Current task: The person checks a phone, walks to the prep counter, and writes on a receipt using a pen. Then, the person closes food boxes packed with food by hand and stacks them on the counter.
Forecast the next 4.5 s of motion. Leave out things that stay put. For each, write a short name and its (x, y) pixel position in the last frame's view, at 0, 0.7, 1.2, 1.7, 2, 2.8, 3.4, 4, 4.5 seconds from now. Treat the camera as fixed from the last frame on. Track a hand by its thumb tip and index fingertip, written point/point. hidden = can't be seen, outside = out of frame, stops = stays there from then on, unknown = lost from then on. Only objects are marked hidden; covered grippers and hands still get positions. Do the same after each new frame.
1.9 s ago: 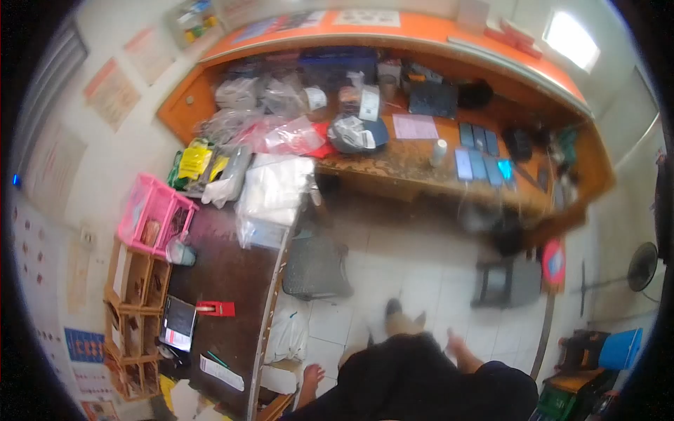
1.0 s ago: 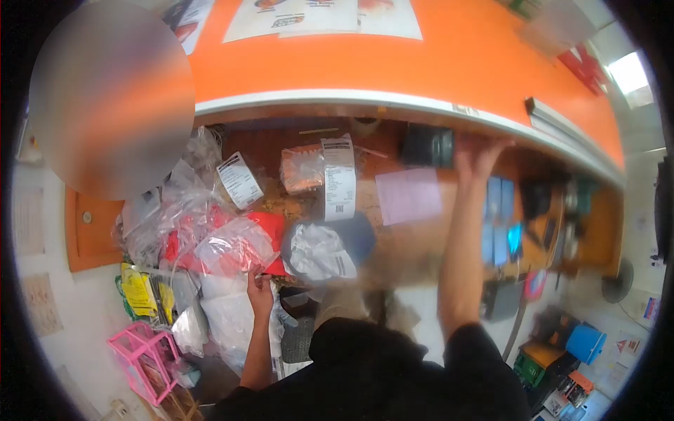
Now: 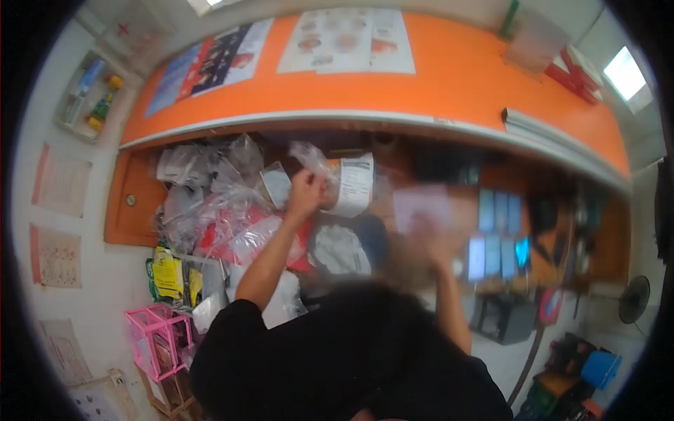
clear bag of packed food with receipt: (341, 183) (327, 226) (307, 164) outside (277, 10) (278, 10) hidden hidden hidden
blue cap with white crumpled top: (348, 247) (348, 247) (348, 247) (348, 247) (348, 247) (350, 234) (388, 220) (411, 222) (411, 222)
left hand: (325, 173)/(325, 178) (278, 203)/(287, 205) (182, 109)/(204, 99) (254, 249)/(255, 246) (277, 262)/(273, 260) (323, 207)/(334, 195) (402, 244)/(404, 226) (498, 313)/(506, 303) (525, 330)/(539, 318)
right hand: (415, 230)/(417, 212) (356, 266)/(379, 197) (365, 188)/(358, 146) (261, 8)/outside (270, 20)/(288, 5) (413, 351)/(411, 352) (399, 386)/(398, 385) (461, 391)/(461, 386) (433, 401)/(431, 398)

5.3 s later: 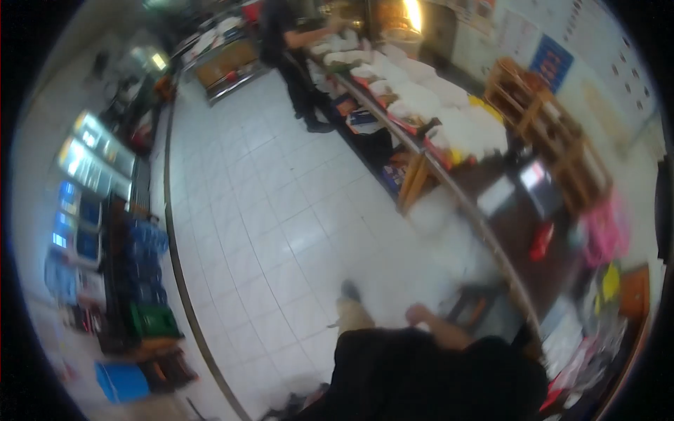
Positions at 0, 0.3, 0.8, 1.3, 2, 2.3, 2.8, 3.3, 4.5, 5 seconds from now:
green pen: hidden hidden hidden (512, 198) (517, 214) (515, 215) (520, 211) (525, 207) hidden hidden
left hand: (313, 355)/(316, 357) (267, 240)/(264, 245) (363, 160)/(365, 161) (429, 145)/(428, 147) (430, 135)/(427, 129) (442, 144)/(442, 142) (497, 199)/(504, 191) (500, 199)/(508, 187) (455, 173)/(452, 159) (456, 173)/(452, 159)
right hand: (408, 327)/(407, 320) (424, 304)/(422, 297) (446, 239)/(444, 237) (482, 208)/(482, 212) (512, 217)/(513, 221) (515, 220)/(514, 218) (525, 231)/(521, 234) (522, 211)/(525, 208) (546, 213)/(551, 219) (537, 209)/(541, 211)

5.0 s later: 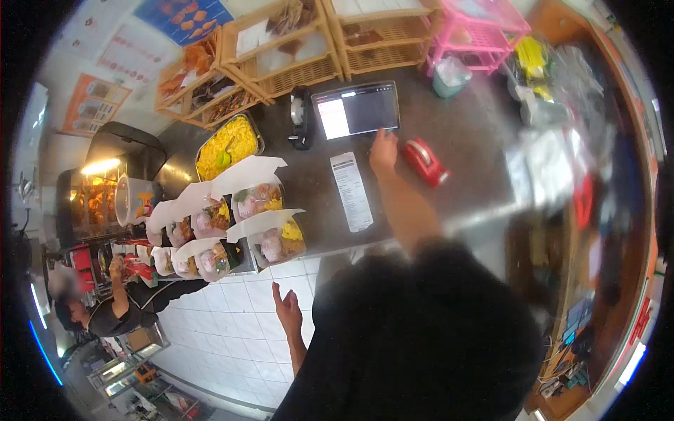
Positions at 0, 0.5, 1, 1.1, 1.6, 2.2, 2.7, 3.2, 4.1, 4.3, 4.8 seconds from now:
green pen: hidden hidden hidden hidden hidden (407, 234) hidden hidden (375, 201) (368, 205) (370, 199)
left hand: (292, 293)/(274, 283) (292, 293)/(276, 282) (325, 259)/(321, 244) (336, 252)/(333, 237) (335, 251)/(331, 236) (333, 250)/(328, 237) (347, 218)/(341, 200) (354, 207)/(346, 187) stops
right hand: (380, 139)/(386, 132) (420, 268)/(418, 265) (390, 263)/(387, 255) (393, 265)/(390, 258) (405, 263)/(402, 255) (407, 249)/(399, 238) (451, 252)/(453, 243) (430, 252)/(433, 242) (367, 193)/(367, 189) stops

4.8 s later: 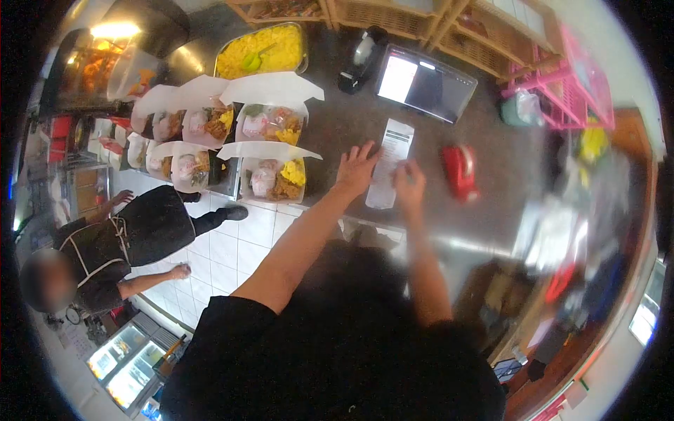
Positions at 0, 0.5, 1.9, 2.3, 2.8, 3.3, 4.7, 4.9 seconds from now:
green pen: (391, 180) (394, 172) hidden hidden hidden hidden (489, 158) (489, 158)
left hand: (371, 180)/(380, 150) (373, 179)/(382, 150) (370, 165)/(376, 142) (356, 187)/(352, 173) (360, 206)/(350, 196) (345, 262)/(330, 254) (350, 262)/(341, 254) (364, 255)/(346, 248)
right hand: (396, 170)/(395, 168) (391, 172)/(390, 169) (425, 204)/(421, 196) (436, 235)/(437, 232) (571, 198)/(578, 198) (596, 191)/(597, 190) (573, 144)/(571, 141) (585, 151)/(590, 149)

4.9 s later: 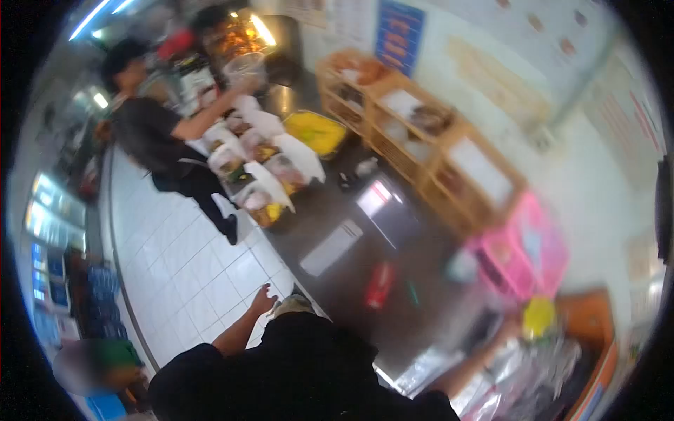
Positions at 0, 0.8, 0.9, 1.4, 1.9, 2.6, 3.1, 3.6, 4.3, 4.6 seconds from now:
black pen: hidden hidden hidden hidden hidden hidden hidden hidden (268, 234) (316, 259)
left hand: (275, 296)/(268, 284) (247, 137)/(295, 136) (242, 138)/(284, 147) (287, 143)/(294, 135) (275, 159)/(278, 155) (269, 161)/(265, 162) (270, 162)/(270, 165) (274, 165)/(273, 165) (262, 219)/(263, 215) (288, 252)/(290, 249)
right hand: (516, 320)/(523, 319) (335, 263)/(341, 256) (325, 266)/(338, 258) (314, 243)/(339, 236) (310, 209)/(321, 208) (309, 180)/(313, 192) (298, 178)/(306, 187) (312, 241)/(313, 247) (270, 236)/(282, 229) (309, 262)/(315, 257)

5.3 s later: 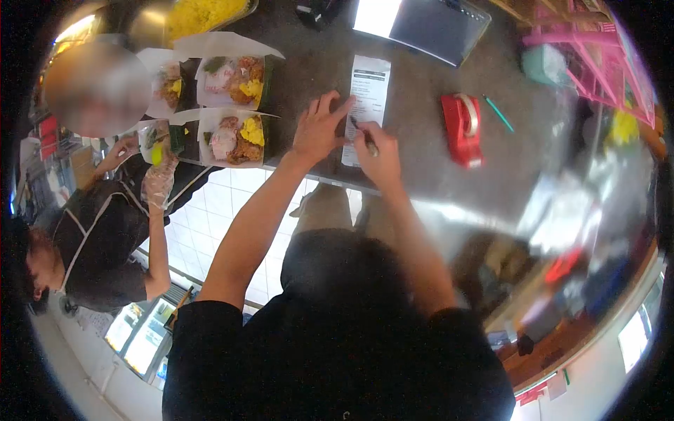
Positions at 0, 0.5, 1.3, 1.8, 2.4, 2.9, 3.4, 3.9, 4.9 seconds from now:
black pen: (366, 139) (389, 137) (409, 124) (412, 132) (419, 150) (491, 170) hidden hidden hidden
paper food box with rice, chicken and egg: (233, 139) (233, 139) (237, 138) (272, 140) (260, 153) (266, 151) stops
left hand: (344, 140)/(354, 100) (344, 143)/(345, 109) (209, 161)/(204, 156) (239, 159)/(232, 160) (288, 162)/(276, 142) (247, 194)/(337, 141) (241, 265)/(447, 237) (251, 237)/(363, 179) (387, 191)/(368, 146)
right hand: (367, 132)/(367, 124) (385, 139)/(386, 132) (393, 136)/(411, 137) (396, 157)/(414, 142) (427, 144)/(423, 139) (531, 190)/(508, 175) (529, 189)/(537, 175) (492, 171)/(513, 166) (520, 177)/(532, 176)

